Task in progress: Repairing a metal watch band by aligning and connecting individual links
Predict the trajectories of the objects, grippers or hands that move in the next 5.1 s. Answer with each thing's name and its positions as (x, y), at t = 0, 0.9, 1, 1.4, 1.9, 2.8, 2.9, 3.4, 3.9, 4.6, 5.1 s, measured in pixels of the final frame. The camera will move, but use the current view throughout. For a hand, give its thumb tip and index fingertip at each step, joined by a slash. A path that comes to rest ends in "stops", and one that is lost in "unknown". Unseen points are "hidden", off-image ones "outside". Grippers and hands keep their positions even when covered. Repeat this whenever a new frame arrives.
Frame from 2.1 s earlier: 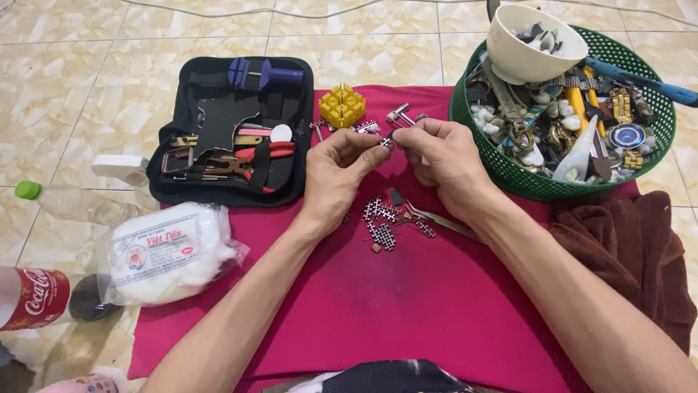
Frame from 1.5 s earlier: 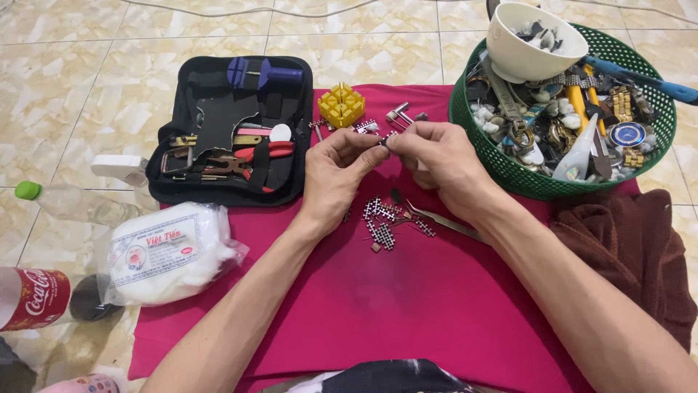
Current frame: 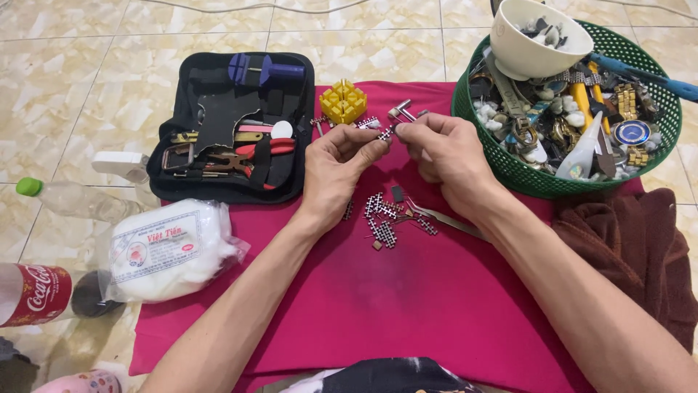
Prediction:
small dark sandpaper piece: (396, 129) (403, 130) (399, 132) (397, 129) (398, 130) (396, 135) (396, 134) (398, 132) (401, 127) (407, 124) (410, 125)
right hand: (398, 129)/(403, 141) (405, 126)/(405, 135) (401, 128)/(401, 138) (401, 125)/(401, 139) (399, 127)/(403, 139) (397, 130)/(402, 141) (399, 129)/(403, 142) (400, 129)/(406, 142) (403, 126)/(407, 138) (410, 120)/(411, 132) (412, 119)/(416, 131)

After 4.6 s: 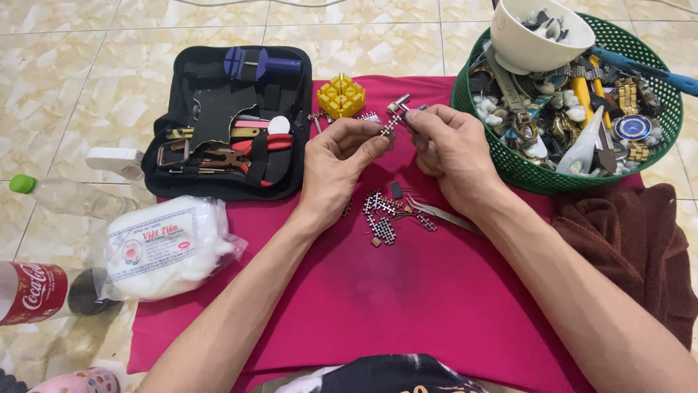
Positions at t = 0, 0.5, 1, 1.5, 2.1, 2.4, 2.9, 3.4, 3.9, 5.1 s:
silver watch band link segment: (389, 126) (389, 123) (392, 133) (394, 140) (394, 140) (393, 136) stops
small dark sandpaper piece: (406, 120) (409, 121) (398, 134) (398, 134) (400, 133) (394, 142) stops
left hand: (387, 139)/(380, 126) (387, 139)/(380, 128) (391, 145)/(385, 132) (391, 146)/(388, 137) (391, 148)/(389, 141) (391, 143)/(389, 134) stops
right hand: (409, 116)/(410, 127) (411, 115)/(415, 127) (396, 133)/(403, 142) (397, 131)/(407, 140) (401, 130)/(411, 140) (395, 140)/(405, 149) stops

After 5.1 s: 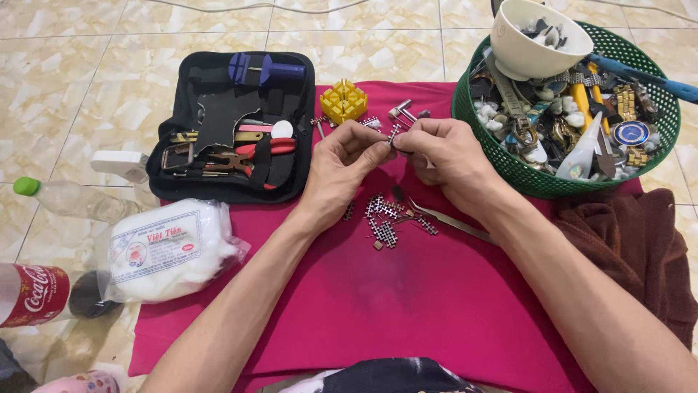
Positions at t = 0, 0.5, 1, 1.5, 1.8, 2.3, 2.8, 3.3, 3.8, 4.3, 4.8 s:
silver watch band link segment: (394, 134) (393, 133) (393, 138) (391, 141) (390, 139) (391, 139) (391, 138) (391, 138) (391, 137) (380, 126) (382, 132)
small dark sandpaper piece: (394, 145) (395, 144) (397, 140) (396, 139) (394, 141) (397, 138) (396, 143) (393, 145) (392, 146) (411, 131) (404, 134)
left hand: (389, 144)/(388, 135) (394, 151)/(387, 130) (391, 147)/(386, 135) (390, 145)/(385, 133) (391, 146)/(386, 136) (391, 149)/(385, 138) (391, 147)/(386, 136) (391, 148)/(385, 136) (392, 147)/(386, 136) (377, 136)/(374, 126) (382, 137)/(382, 126)
right hand: (396, 142)/(405, 151) (395, 142)/(403, 151) (399, 135)/(406, 147) (399, 135)/(405, 146) (396, 135)/(404, 146) (399, 135)/(405, 147) (397, 137)/(407, 150) (396, 141)/(402, 152) (392, 141)/(402, 153) (410, 126)/(415, 136) (403, 132)/(407, 142)

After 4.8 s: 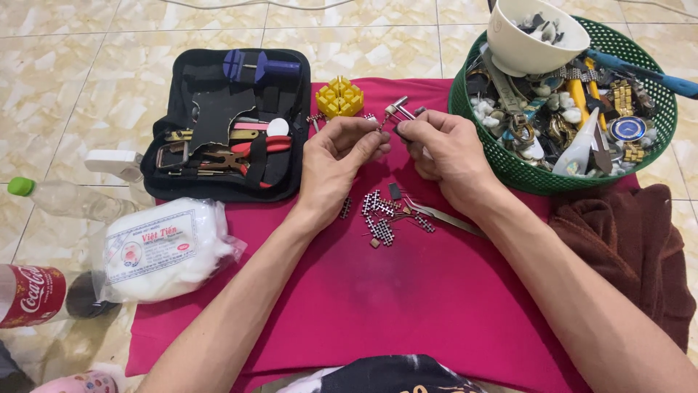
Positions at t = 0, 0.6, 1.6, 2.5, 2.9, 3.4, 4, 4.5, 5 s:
small dark sandpaper piece: (400, 131) (388, 134) (393, 129) (386, 136) (391, 127) stops

